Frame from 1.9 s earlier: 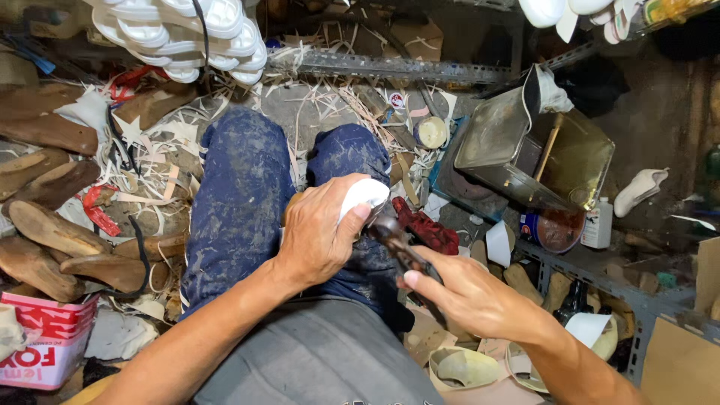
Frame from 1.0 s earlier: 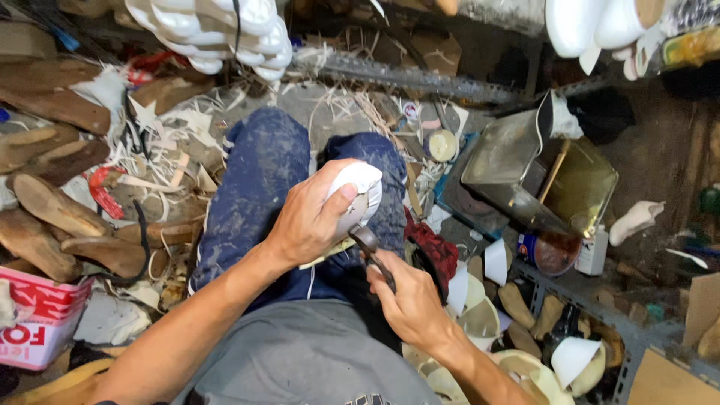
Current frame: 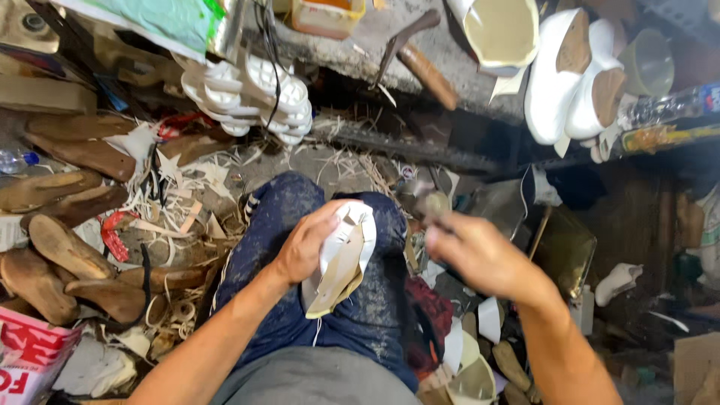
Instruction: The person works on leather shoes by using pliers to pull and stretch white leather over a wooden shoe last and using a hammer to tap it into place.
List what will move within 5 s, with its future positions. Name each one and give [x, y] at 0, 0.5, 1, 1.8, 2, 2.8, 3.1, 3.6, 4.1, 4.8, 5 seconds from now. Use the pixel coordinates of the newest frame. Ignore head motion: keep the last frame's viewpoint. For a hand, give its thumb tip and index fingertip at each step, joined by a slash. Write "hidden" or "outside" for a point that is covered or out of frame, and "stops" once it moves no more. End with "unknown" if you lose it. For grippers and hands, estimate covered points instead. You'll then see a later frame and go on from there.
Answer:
white leather shoe on wooden last: [341, 259] [359, 275] [354, 296] [358, 271] [365, 270] [372, 267] [355, 265] [348, 268] [367, 266] [325, 278] [341, 278]
dark metal pliers: [430, 208] [412, 327] [401, 338] [410, 312] [410, 293] [433, 307] [414, 273] [393, 234] [429, 246] [367, 366] [381, 379]
left hand: [341, 220]/[366, 205] [372, 305]/[381, 270] [364, 358]/[364, 303] [364, 248]/[380, 228] [366, 259]/[389, 226] [380, 271]/[388, 232] [362, 233]/[363, 213] [342, 230]/[343, 233] [378, 282]/[377, 240] [345, 309]/[348, 266] [349, 311]/[364, 275]
right hand: [430, 240]/[429, 250] [418, 344]/[400, 349] [388, 343]/[391, 360] [411, 327]/[394, 322] [418, 311]/[407, 315] [442, 328]/[432, 338] [408, 296]/[412, 301] [357, 255]/[386, 241] [400, 265]/[405, 252] outside/[338, 354] outside/[350, 368]

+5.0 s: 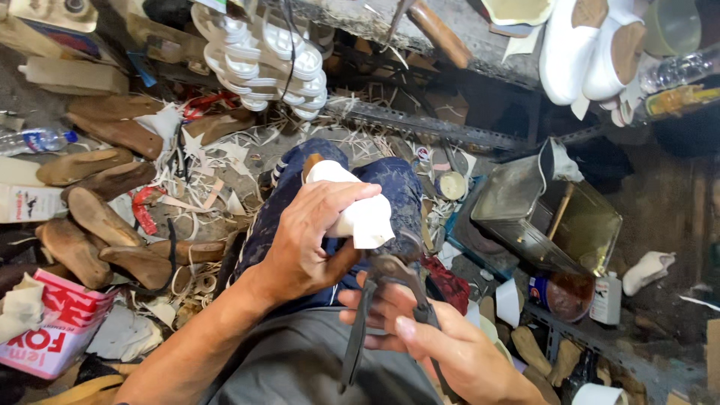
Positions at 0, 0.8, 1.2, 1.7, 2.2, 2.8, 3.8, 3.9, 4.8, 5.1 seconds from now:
white leather shoe on wooden last: [351, 202] [357, 207] [338, 187] [341, 179] [328, 173] [317, 181] [335, 238] [331, 232] [359, 223] [359, 209]
dark metal pliers: [389, 292] [409, 297] [394, 259] [396, 258] [398, 255] [385, 260] [413, 302] [410, 298] [397, 303] [397, 303]
left hand: [360, 238]/[373, 197] [368, 245]/[388, 209] [355, 222]/[362, 177] [353, 214]/[363, 173] [339, 215]/[343, 166] [325, 224]/[344, 183] [355, 330]/[345, 307] [359, 330]/[339, 292] [371, 190]/[361, 154] [369, 190]/[359, 152]
right hand: [402, 328]/[360, 289] [406, 329]/[394, 299] [390, 282]/[381, 269] [396, 287]/[399, 258] [395, 278]/[382, 258] [378, 276]/[387, 291] [399, 307]/[403, 324] [396, 304]/[403, 319] [424, 156]/[422, 151] [425, 30]/[430, 11]

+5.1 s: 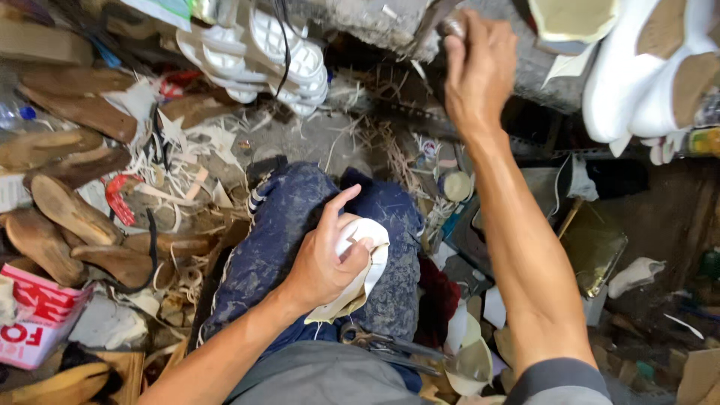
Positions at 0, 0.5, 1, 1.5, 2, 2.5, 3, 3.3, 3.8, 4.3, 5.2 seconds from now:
white leather shoe on wooden last: [353, 268] [367, 252] [355, 264] [350, 270] [367, 350] [346, 277] [337, 277] [333, 261] [331, 253] stops
wooden-handled hammer: [448, 25] [444, 195] [469, 224] [451, 304] [503, 107] [493, 143] [481, 184] stops
left hand: [366, 247]/[358, 194] [375, 247]/[361, 194] [369, 238]/[376, 205] [337, 219]/[380, 214] outside/[394, 373] [339, 344]/[336, 343] [331, 271]/[351, 246] [313, 245]/[341, 237] [312, 230]/[341, 227] [289, 229]/[334, 224] [285, 232]/[335, 224]
right hand: [455, 42]/[465, 17] [421, 233]/[464, 251] [438, 234]/[424, 232] [409, 278]/[402, 287] [489, 109]/[492, 78] unknown

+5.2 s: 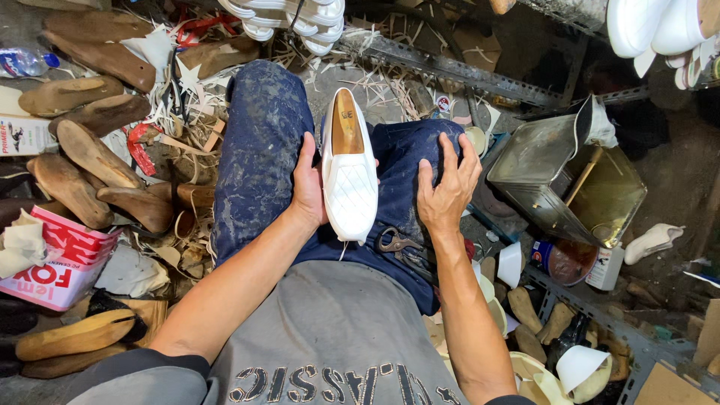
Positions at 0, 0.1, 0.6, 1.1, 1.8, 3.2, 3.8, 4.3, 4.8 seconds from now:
white leather shoe on wooden last: [349, 166] [349, 167] [347, 170] [329, 125] [330, 130] [339, 135] stops
left hand: [308, 142]/[356, 142] [309, 141]/[356, 143] [333, 142]/[362, 152] [238, 105]/[308, 83] [285, 125]/[345, 124] [286, 130]/[346, 124] [300, 124]/[349, 122] [302, 123]/[344, 120] [293, 125]/[350, 125]

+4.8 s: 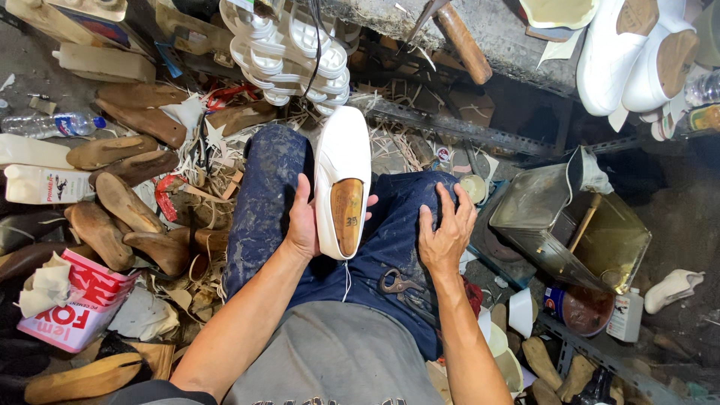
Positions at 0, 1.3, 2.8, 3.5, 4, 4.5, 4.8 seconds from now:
white leather shoe on wooden last: [342, 183] [353, 194] [371, 177] [361, 228] [364, 228] [368, 230] [376, 218]
left hand: [301, 178]/[352, 177] [328, 174]/[361, 171] [330, 187]/[350, 148] [355, 228]/[374, 216] [360, 231]/[376, 216] [368, 241]/[373, 213] [373, 251]/[356, 188]
right hand: [425, 210]/[439, 190] [427, 211]/[441, 192] [429, 209]/[442, 189] [427, 211]/[441, 191] [427, 211]/[441, 191] [426, 213]/[440, 192] [406, 271]/[414, 220]

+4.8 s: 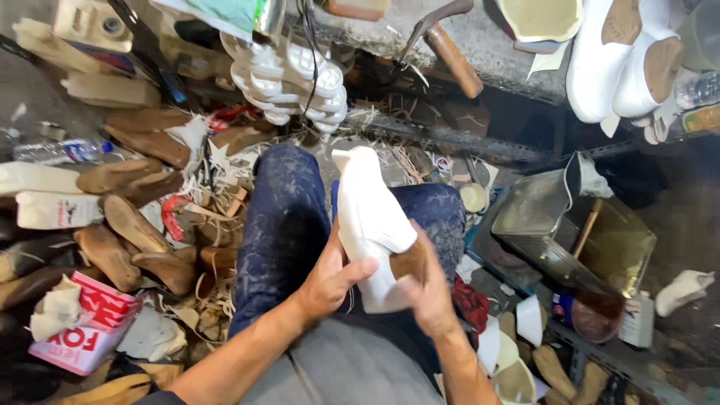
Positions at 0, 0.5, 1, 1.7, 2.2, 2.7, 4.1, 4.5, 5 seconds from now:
white leather shoe on wooden last: [377, 231] [342, 229] [349, 231] [343, 222] [344, 246] [393, 276] [386, 288] [382, 286] [375, 276]
left hand: [374, 263]/[356, 202] [299, 243]/[293, 213] [324, 267]/[320, 235] [309, 251]/[309, 248] [324, 240]/[327, 178] [399, 256]/[406, 243] [404, 251]/[396, 249] [402, 256]/[391, 250] [387, 248]/[376, 247]
right hand: [409, 281]/[415, 231] [385, 241]/[391, 209] [328, 272]/[328, 238] [320, 266]/[316, 250] [374, 281]/[378, 223] [435, 243]/[435, 227] [404, 262]/[410, 243] [415, 244]/[409, 226] unknown

